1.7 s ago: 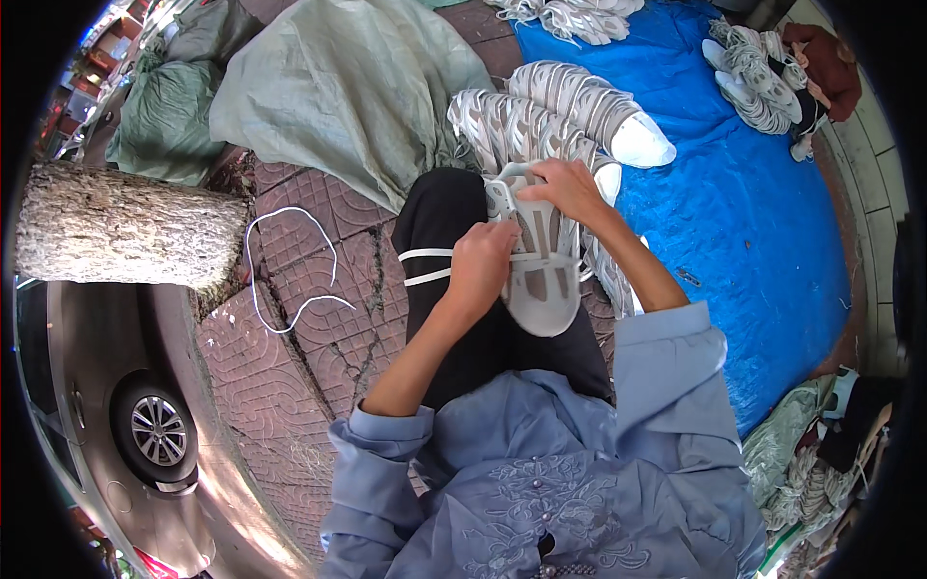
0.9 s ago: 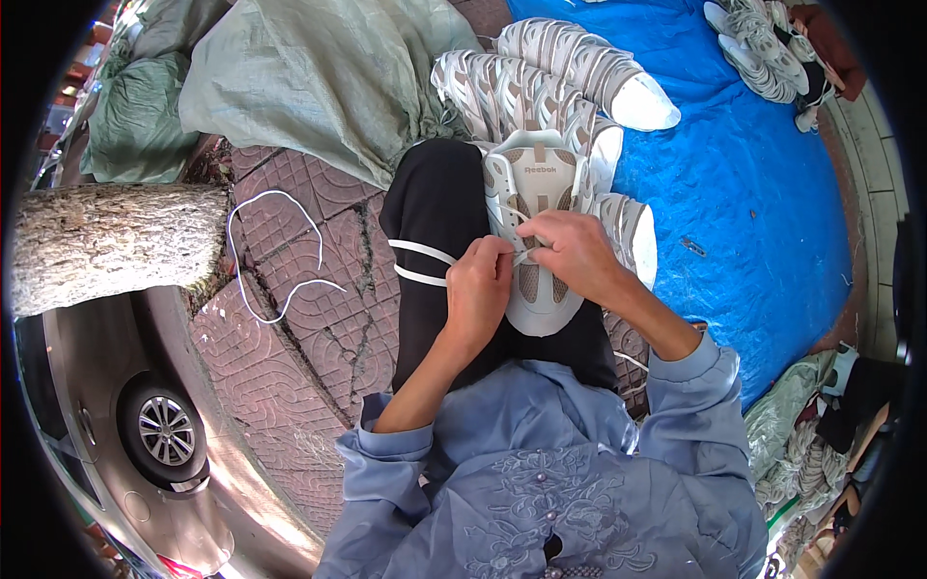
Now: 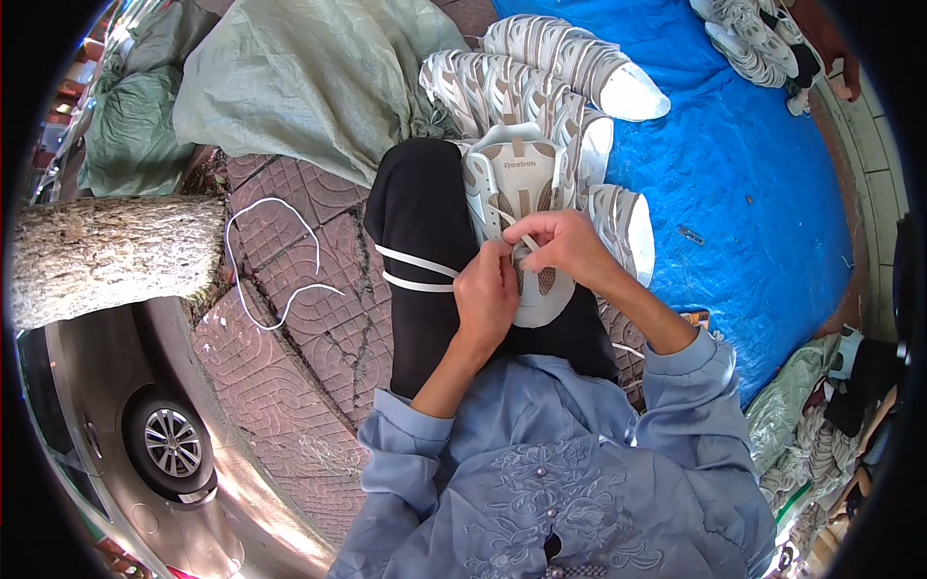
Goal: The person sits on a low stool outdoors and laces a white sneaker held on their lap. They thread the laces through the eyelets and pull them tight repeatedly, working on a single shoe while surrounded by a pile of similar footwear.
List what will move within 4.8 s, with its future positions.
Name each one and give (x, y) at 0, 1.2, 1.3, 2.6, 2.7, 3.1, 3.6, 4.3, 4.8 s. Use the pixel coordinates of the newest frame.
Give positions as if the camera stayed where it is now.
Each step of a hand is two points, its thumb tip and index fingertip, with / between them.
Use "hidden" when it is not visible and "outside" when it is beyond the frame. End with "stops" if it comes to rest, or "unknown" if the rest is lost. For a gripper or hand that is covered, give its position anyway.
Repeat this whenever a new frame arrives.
white and beige sneaker upper: (523, 224) (517, 222) (517, 223) (503, 221) (501, 219) (500, 220) stops
off-white flat shoelace: (520, 246) (504, 234) (504, 236) (487, 255) stops
left hand: (504, 259)/(504, 253) (489, 254)/(483, 242) (487, 254)/(481, 244) (480, 265)/(471, 252) (479, 262)/(471, 247) (472, 259)/(470, 243) (473, 264)/(466, 249) (481, 277)/(478, 247) (471, 265)/(470, 250)
right hand: (528, 265)/(511, 236) (518, 245)/(515, 242) (518, 244)/(513, 241) (499, 240)/(496, 238) (500, 238)/(492, 235) (499, 239)/(484, 230) (492, 241)/(491, 241) (504, 243)/(490, 243) (503, 243)/(492, 243)

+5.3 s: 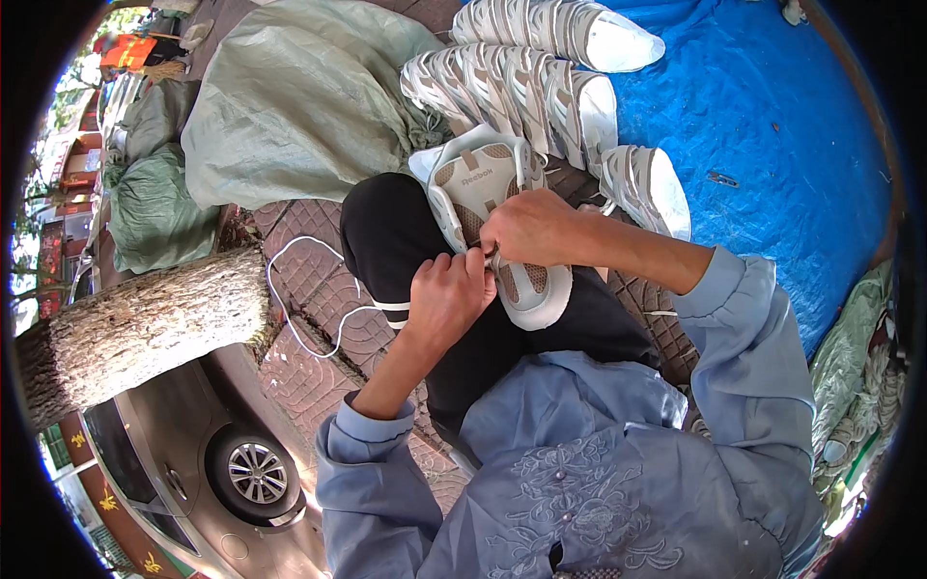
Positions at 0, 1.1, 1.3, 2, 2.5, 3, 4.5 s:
off-white flat shoelace: (492, 258) (499, 256) (504, 254) (508, 249) (509, 250) (505, 241) (501, 261)
left hand: (482, 270)/(475, 261) (490, 271)/(487, 269) (492, 260)/(496, 265) (503, 258)/(502, 264) (496, 258)/(496, 262) (492, 250)/(480, 227) (505, 280)/(482, 263)
right hand: (507, 245)/(500, 246) (514, 262)/(502, 248) (518, 257)/(506, 245) (519, 253)/(507, 239) (528, 254)/(507, 238) (529, 254)/(503, 240) (514, 251)/(513, 248)

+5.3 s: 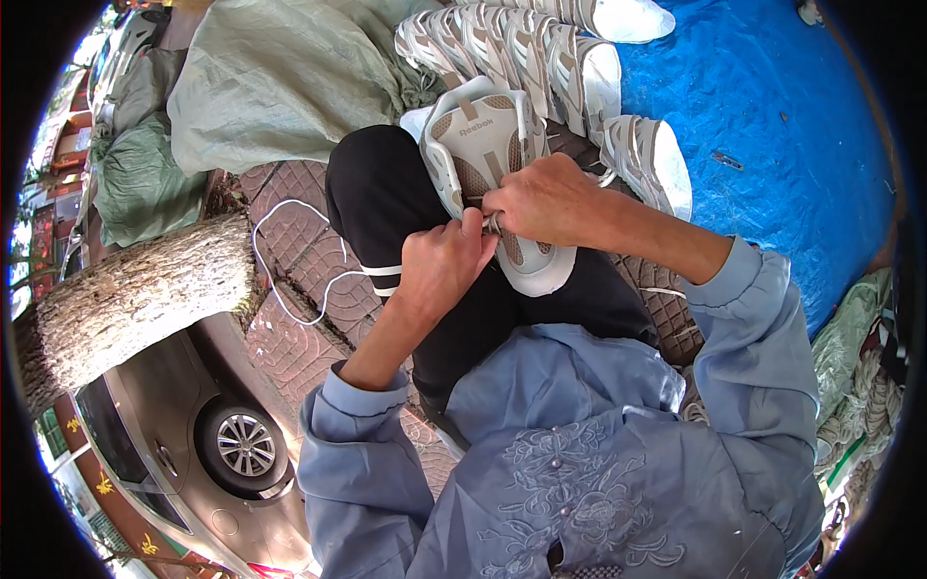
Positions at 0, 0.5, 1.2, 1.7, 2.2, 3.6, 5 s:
white and beige sneaker upper: (501, 185) (501, 184) (496, 188) (500, 188) (503, 183) (511, 180) (525, 175)
off-white flat shoelace: (492, 224) (488, 229) (486, 236) (500, 234) (500, 237) (503, 230) (545, 214)
left hand: (489, 236)/(469, 232) (489, 233)/(471, 222) (487, 247)/(464, 237) (492, 243)/(472, 251) (491, 238)/(474, 242) (496, 234)/(481, 238) (504, 139)/(516, 138)
right hand: (510, 213)/(507, 210) (507, 215)/(497, 211) (501, 216)/(505, 208) (501, 226)/(500, 220) (501, 223)/(506, 212) (505, 212)/(510, 201) (589, 198)/(578, 193)

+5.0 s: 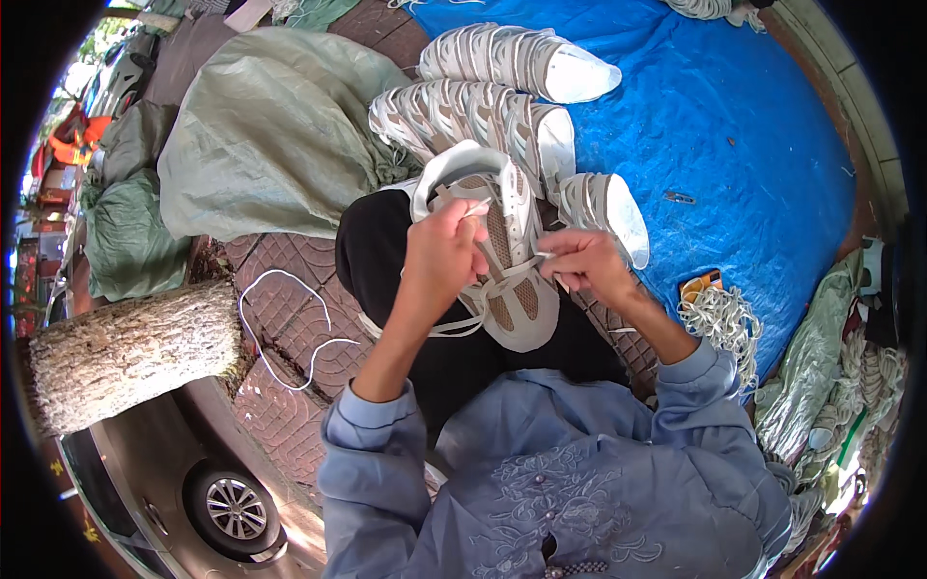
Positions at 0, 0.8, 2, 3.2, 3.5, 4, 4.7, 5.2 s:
off-white flat shoelace: (508, 278) (511, 277) (514, 271) (513, 270) (516, 269) (512, 256) (500, 252) (503, 257)
left hand: (469, 218)/(480, 215) (500, 255)/(500, 239) (507, 252)/(518, 230) (505, 252)/(513, 232) (507, 253)/(513, 232) (505, 251)/(512, 231) (494, 249)/(504, 234) (501, 254)/(506, 245)
right hand: (546, 260)/(536, 256) (529, 284)/(530, 281) (526, 275)/(533, 275) (524, 269)/(535, 271) (528, 269)/(535, 271) (519, 265)/(520, 262) (506, 261)/(507, 254) (512, 263)/(516, 263)

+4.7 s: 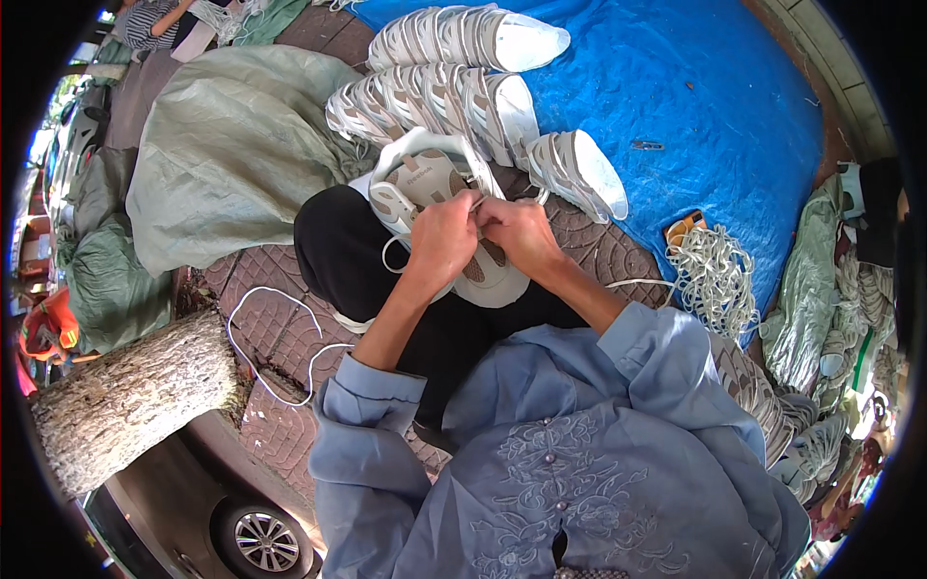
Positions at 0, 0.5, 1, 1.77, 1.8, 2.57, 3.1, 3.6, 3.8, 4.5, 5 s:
white and beige sneaker upper: (453, 217) (454, 218) (438, 211) (443, 212) (443, 211) (434, 202) stops
off-white flat shoelace: (477, 217) (481, 222) (440, 252) (469, 216) (469, 215) (444, 206) (443, 200) (440, 207) stops
left hand: (471, 214)/(478, 198) (479, 218)/(481, 209) (449, 204)/(460, 191) (465, 204)/(457, 197) (463, 202)/(455, 195) (438, 192)/(429, 189) (437, 191)/(433, 186) (428, 195)/(428, 188) stops
right hand: (485, 225)/(485, 217) (491, 226)/(495, 225) (459, 213)/(460, 209) (484, 223)/(486, 218) (483, 223)/(485, 217) (463, 204)/(463, 202) (457, 197)/(457, 199) (456, 212)/(454, 212) (457, 216)/(455, 212) (447, 219)/(456, 210) (448, 213)/(458, 202)

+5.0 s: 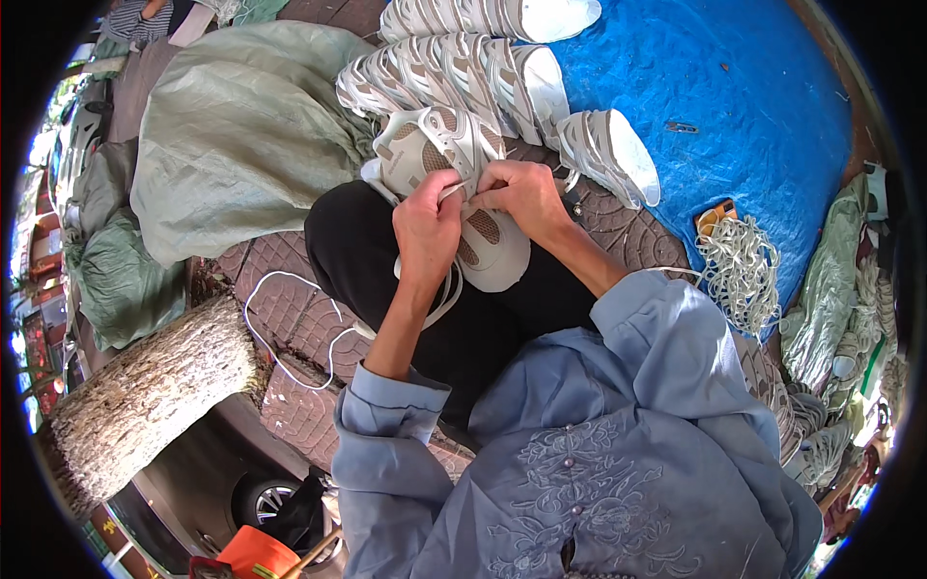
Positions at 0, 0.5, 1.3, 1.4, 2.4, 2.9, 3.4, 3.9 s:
white and beige sneaker upper: (458, 195) (462, 195) (465, 202) (465, 203) (475, 197) (472, 195) (478, 197) (469, 202)
off-white flat shoelace: (466, 203) (481, 201) (467, 230) (467, 233) (480, 228) (463, 230) (461, 216) (377, 238)
left hand: (454, 191)/(455, 178) (471, 199)/(457, 182) (472, 228)/(461, 213) (473, 233)/(463, 214) (446, 206)/(459, 189) (442, 176)/(455, 174) (382, 170)/(399, 162) (142, 101)/(176, 77)
right hand: (477, 206)/(487, 193) (501, 179)/(500, 175) (482, 223)/(454, 195) (480, 230)/(452, 200) (496, 152)/(482, 150) (485, 142)/(459, 145) (517, 154)/(496, 120) (508, 173)/(486, 124)

